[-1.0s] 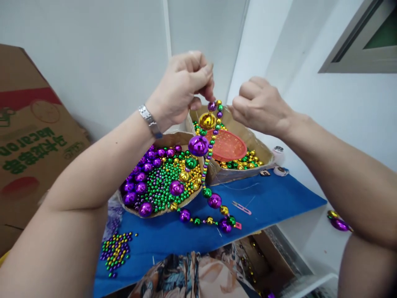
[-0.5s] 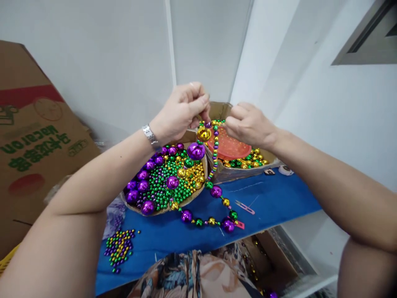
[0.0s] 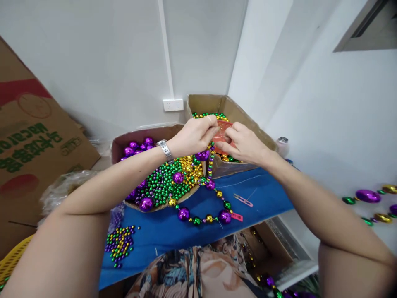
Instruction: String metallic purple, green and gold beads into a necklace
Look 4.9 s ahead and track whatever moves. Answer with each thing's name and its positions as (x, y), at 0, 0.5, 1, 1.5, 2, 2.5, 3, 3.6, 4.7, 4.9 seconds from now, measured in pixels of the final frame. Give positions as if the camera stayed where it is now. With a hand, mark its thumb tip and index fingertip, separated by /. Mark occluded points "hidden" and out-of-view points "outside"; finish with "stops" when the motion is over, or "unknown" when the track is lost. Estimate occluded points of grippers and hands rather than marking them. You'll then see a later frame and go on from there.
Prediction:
purple, green and gold bead necklace: (206, 187) (206, 190) (206, 191) (202, 195) (202, 196) (200, 203) (238, 210) (216, 203) (206, 207) (205, 206)
left hand: (217, 129)/(214, 135) (217, 129)/(216, 135) (214, 135)/(210, 141) (206, 164)/(203, 167) (207, 165)/(201, 168) (209, 174)/(205, 180) (266, 169)/(264, 181) (248, 162)/(240, 167) (199, 192)/(196, 198) (201, 194)/(197, 199)
right hand: (216, 144)/(226, 144) (224, 145)/(227, 151) (216, 163)/(214, 151) (209, 169)/(209, 170) (215, 174)/(211, 170) (214, 205)/(213, 201) (245, 219)/(235, 198) (222, 208)/(233, 190) (199, 199)/(197, 196) (200, 193)/(199, 194)

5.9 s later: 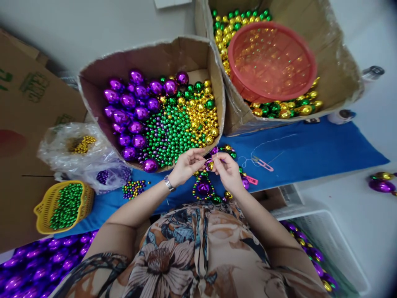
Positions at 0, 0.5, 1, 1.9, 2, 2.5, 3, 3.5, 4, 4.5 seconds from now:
left hand: (208, 162)/(205, 152) (209, 164)/(201, 141) (209, 165)/(191, 133) (208, 166)/(207, 149) (209, 168)/(210, 158) (213, 173)/(213, 167) (198, 161)/(194, 167) (201, 146)/(197, 155) (202, 153)/(193, 160) (203, 145)/(213, 155)
right hand: (215, 160)/(213, 160) (211, 164)/(208, 165) (208, 165)/(206, 167) (216, 167)/(214, 169) (216, 166)/(214, 171) (215, 166)/(215, 171) (230, 158)/(227, 163) (239, 158)/(236, 168) (229, 166)/(231, 175) (234, 163)/(231, 165)

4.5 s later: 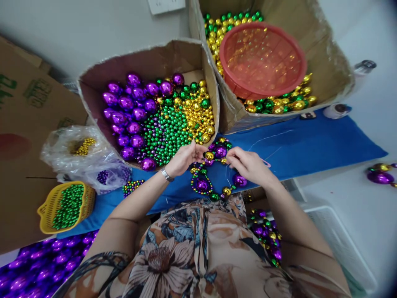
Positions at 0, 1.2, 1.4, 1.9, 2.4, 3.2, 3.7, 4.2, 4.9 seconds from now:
left hand: (197, 141)/(208, 151) (202, 152)/(200, 157) (201, 150)/(199, 155) (203, 152)/(201, 158) (201, 152)/(200, 157) (201, 151)/(200, 156) (200, 152)/(198, 157) (191, 147)/(189, 153) (197, 153)/(191, 159)
right hand: (228, 158)/(226, 160) (211, 157)/(207, 155) (212, 160)/(208, 159) (201, 163)/(199, 160) (206, 162)/(205, 162) (201, 163)/(199, 163) (208, 164)/(208, 167) (232, 153)/(226, 159) (222, 159)/(225, 163)

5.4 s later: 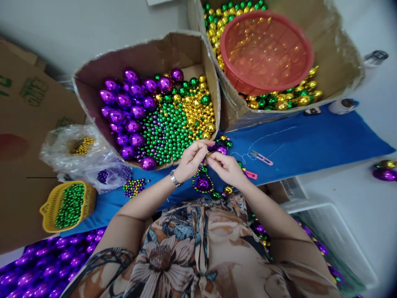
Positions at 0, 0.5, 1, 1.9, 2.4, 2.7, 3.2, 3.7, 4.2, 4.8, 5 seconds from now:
purple, green and gold bead necklace: (215, 168) (218, 175) (228, 170) (227, 167) (226, 167) (224, 167) (220, 167) (224, 166) (226, 168) (222, 168) (222, 168)
light pink thread snips: (262, 158) (262, 158) (262, 158) (263, 157) (263, 157) (255, 161) (230, 161) (263, 159) (268, 164) stops
bright pink lighter: (251, 175) (251, 175) (251, 175) (251, 175) (251, 175) (251, 175) (251, 175) (251, 175) (257, 168) (232, 161) (231, 160)
left hand: (205, 149)/(207, 154) (220, 169)/(217, 159) (220, 166)/(221, 161) (218, 166)/(219, 157) (220, 166)/(220, 156) (220, 167)/(222, 155) (220, 170)/(224, 157) (208, 162)/(209, 145) (214, 167)/(217, 150) (221, 172)/(226, 154) (221, 173)/(226, 153)
right hand: (208, 160)/(207, 163) (215, 139)/(213, 145) (240, 125)/(236, 132) (266, 159)/(260, 150) (264, 160)/(262, 150) (254, 158)/(247, 154) (226, 166)/(221, 164) (261, 160)/(263, 157) (255, 172)/(253, 166) (228, 162)/(231, 166) (222, 161)/(228, 166)

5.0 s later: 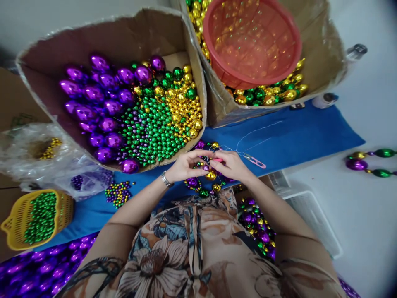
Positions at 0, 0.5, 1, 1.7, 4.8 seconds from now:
purple, green and gold bead necklace: (208, 170) (209, 170) (211, 171) (202, 173) outside
bright pink lighter: (218, 161) (217, 160) (243, 155) hidden hidden
left hand: (207, 175)/(213, 154) (208, 174)/(213, 152) (210, 162)/(211, 140) (198, 106)/(189, 81) (210, 193)/(211, 169)
right hand: (210, 161)/(216, 166) (209, 162)/(211, 165) (239, 156)/(240, 154) (224, 186)/(211, 182) unknown

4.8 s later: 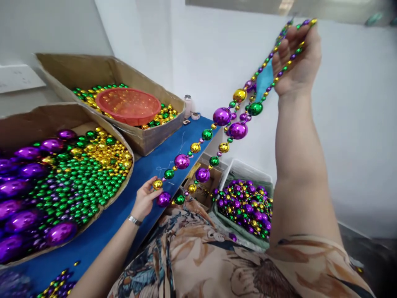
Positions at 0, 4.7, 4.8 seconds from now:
left hand: (163, 190)/(157, 178) (186, 193)/(187, 188) (180, 195)/(183, 190)

